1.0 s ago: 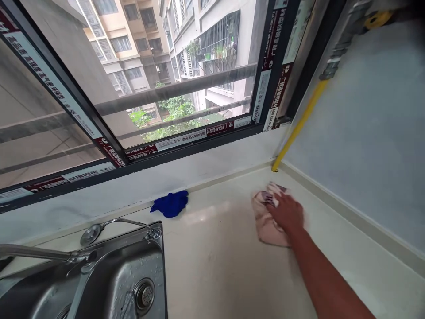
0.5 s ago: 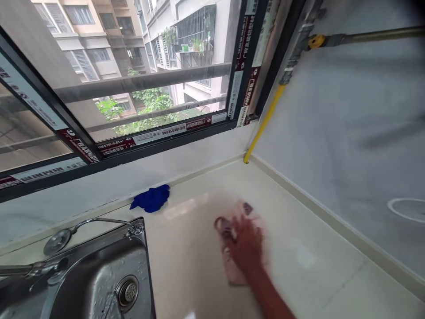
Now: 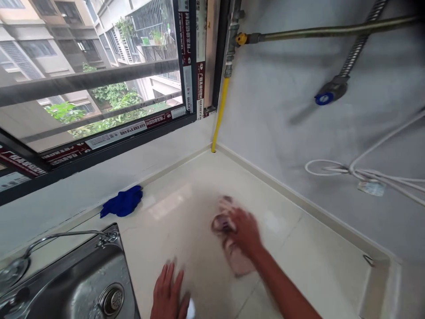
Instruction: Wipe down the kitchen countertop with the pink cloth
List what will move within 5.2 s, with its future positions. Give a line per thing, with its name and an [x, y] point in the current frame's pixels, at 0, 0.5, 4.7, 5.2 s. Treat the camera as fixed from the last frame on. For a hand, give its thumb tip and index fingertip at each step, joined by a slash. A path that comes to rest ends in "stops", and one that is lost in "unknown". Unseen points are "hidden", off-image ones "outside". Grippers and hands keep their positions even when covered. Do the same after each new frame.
pink cloth: [234, 236] [243, 256] [183, 204] [193, 181]
right hand: [216, 239]/[218, 227] [229, 257]/[234, 242] [178, 204]/[177, 191] [179, 185]/[182, 175]

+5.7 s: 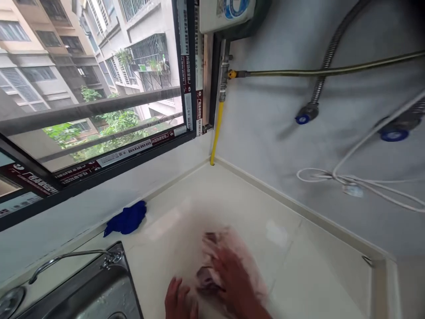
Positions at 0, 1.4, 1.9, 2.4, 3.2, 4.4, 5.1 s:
pink cloth: [229, 268] hidden outside hidden hidden hidden hidden
right hand: [218, 286]/[212, 260] outside outside outside unknown

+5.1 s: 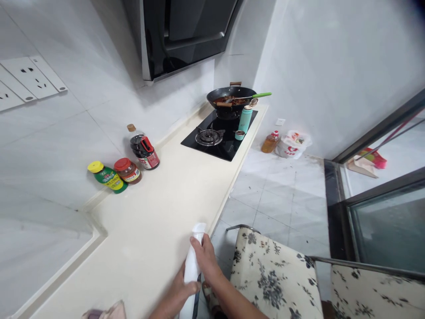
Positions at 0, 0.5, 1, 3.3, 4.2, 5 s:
pink cloth: [106, 313] [106, 313] [106, 313] [106, 313] outside outside
white spray bottle: [192, 270] [195, 266] [196, 259] [179, 309] outside outside
left hand: [198, 287]/[198, 260] [202, 281]/[202, 255] [204, 273]/[204, 247] outside/[184, 294] outside outside
right hand: [193, 238]/[196, 241] [197, 232]/[200, 236] [198, 227]/[202, 231] unknown

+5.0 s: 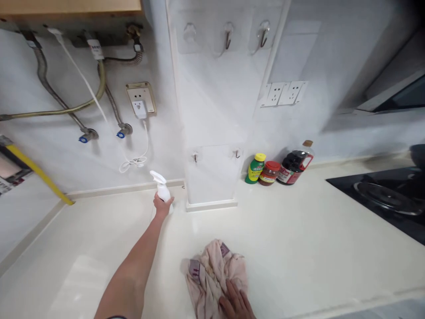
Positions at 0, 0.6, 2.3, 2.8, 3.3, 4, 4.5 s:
pink cloth: [216, 279] [217, 286] [268, 291] [278, 290] [293, 303] [316, 288] [293, 294]
white spray bottle: [162, 190] [172, 190] stops
left hand: [170, 193]/[162, 191] [216, 307]/[215, 278] outside [271, 316]/[281, 280] [288, 318]/[284, 285] [307, 299]/[323, 292] [286, 312]/[291, 297]
right hand: outside/[218, 303] outside/[227, 307] outside/[269, 309] outside/[312, 309] outside [369, 279]/[364, 286] [312, 299]/[310, 286]

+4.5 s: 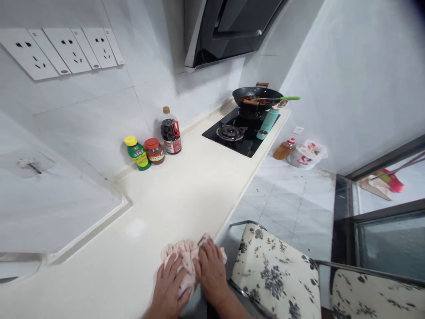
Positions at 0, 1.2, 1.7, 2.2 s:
pink cloth: [190, 262] [179, 279] [188, 268] [219, 224]
left hand: [186, 286]/[187, 269] [172, 313]/[174, 296] [181, 298]/[182, 282] [185, 254]/[185, 240]

